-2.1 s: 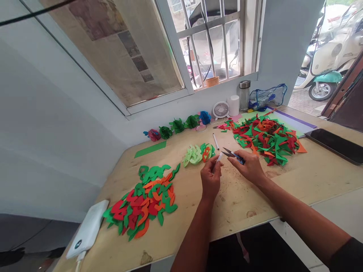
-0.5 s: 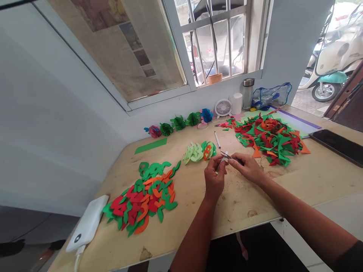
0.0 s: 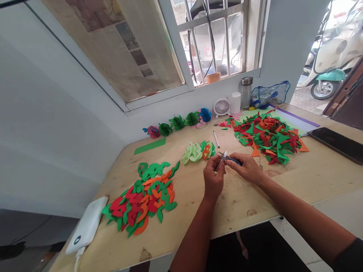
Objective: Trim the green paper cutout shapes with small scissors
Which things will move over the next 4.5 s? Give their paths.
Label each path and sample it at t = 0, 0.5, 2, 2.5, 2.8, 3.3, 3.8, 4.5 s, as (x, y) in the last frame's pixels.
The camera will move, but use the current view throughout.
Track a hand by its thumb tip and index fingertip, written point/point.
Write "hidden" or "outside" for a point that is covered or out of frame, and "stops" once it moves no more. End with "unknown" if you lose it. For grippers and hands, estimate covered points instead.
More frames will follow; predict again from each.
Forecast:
right hand: (226, 162)/(229, 166) (228, 158)/(231, 163) (231, 159)/(231, 152) (230, 159)/(230, 157) (228, 161)/(230, 160) stops

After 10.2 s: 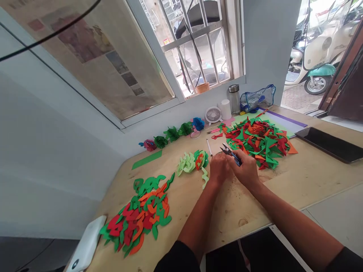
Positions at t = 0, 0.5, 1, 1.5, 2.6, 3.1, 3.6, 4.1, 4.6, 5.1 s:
small blue-handled snip scissors: (231, 153) (220, 161) (217, 167) (217, 168) (214, 168) (214, 170) (215, 170) (214, 170) (217, 170) (218, 166)
left hand: (228, 159)/(229, 154) (206, 162)/(207, 158) (207, 166)/(207, 162) (208, 167)/(207, 165) (202, 166)/(202, 166) (204, 166)/(198, 158) (204, 166)/(198, 158) (201, 164)/(193, 157) (208, 170)/(206, 155) (203, 167)/(196, 156)
right hand: (227, 157)/(229, 158) (219, 165)/(223, 162) (216, 170)/(220, 167) (215, 171)/(220, 168) (214, 172)/(220, 170) (214, 174)/(220, 171) (214, 174)/(220, 171) (214, 174)/(220, 170) (216, 173)/(222, 171) (217, 171)/(223, 169)

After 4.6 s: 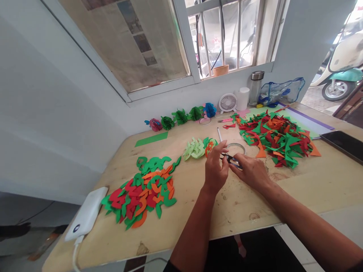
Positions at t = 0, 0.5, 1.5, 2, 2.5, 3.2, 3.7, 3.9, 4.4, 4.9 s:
small blue-handled snip scissors: (233, 160) (233, 157) (254, 142) (253, 142) (249, 144) (242, 153) (246, 157) (248, 159) (252, 165) (252, 165)
left hand: (224, 159)/(226, 142) (219, 155)/(214, 142) (236, 171)/(244, 155) (235, 173)/(243, 154) (223, 159)/(218, 146) (202, 155)/(196, 146) (205, 153)/(201, 143) (208, 154)/(205, 144) stops
right hand: (230, 164)/(235, 162) (231, 162)/(237, 161) (249, 144)/(252, 151) (248, 145)/(252, 153) (244, 147)/(248, 153) (242, 158)/(246, 154) (238, 154)/(239, 154) (223, 156)/(223, 155) (217, 154)/(220, 155) (217, 155)/(222, 157)

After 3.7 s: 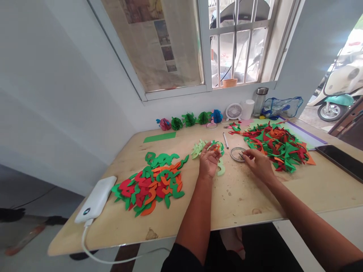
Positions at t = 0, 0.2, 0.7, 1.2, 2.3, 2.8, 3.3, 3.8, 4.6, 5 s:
small blue-handled snip scissors: (249, 160) (251, 161) (255, 165) stops
light green paper cutout: (221, 168) (221, 168) (221, 168) (221, 168) hidden (227, 165) (226, 166) (225, 160) (226, 158) (227, 157)
left hand: (214, 152)/(211, 144) (217, 153)/(215, 144) (218, 153)/(215, 145) (217, 152)/(213, 145) (222, 164)/(219, 148) (222, 160)/(214, 143) (223, 171)/(223, 152) (220, 166)/(223, 145) (226, 162)/(224, 143) (227, 162)/(221, 144)
right hand: (243, 155)/(243, 156) (231, 155)/(230, 155) (225, 153)/(227, 155) (226, 153)/(228, 157) (228, 152)/(229, 156) (226, 154)/(227, 154) (227, 154)/(227, 152) (227, 155)/(227, 152) (230, 159)/(228, 146) (231, 159)/(227, 145)

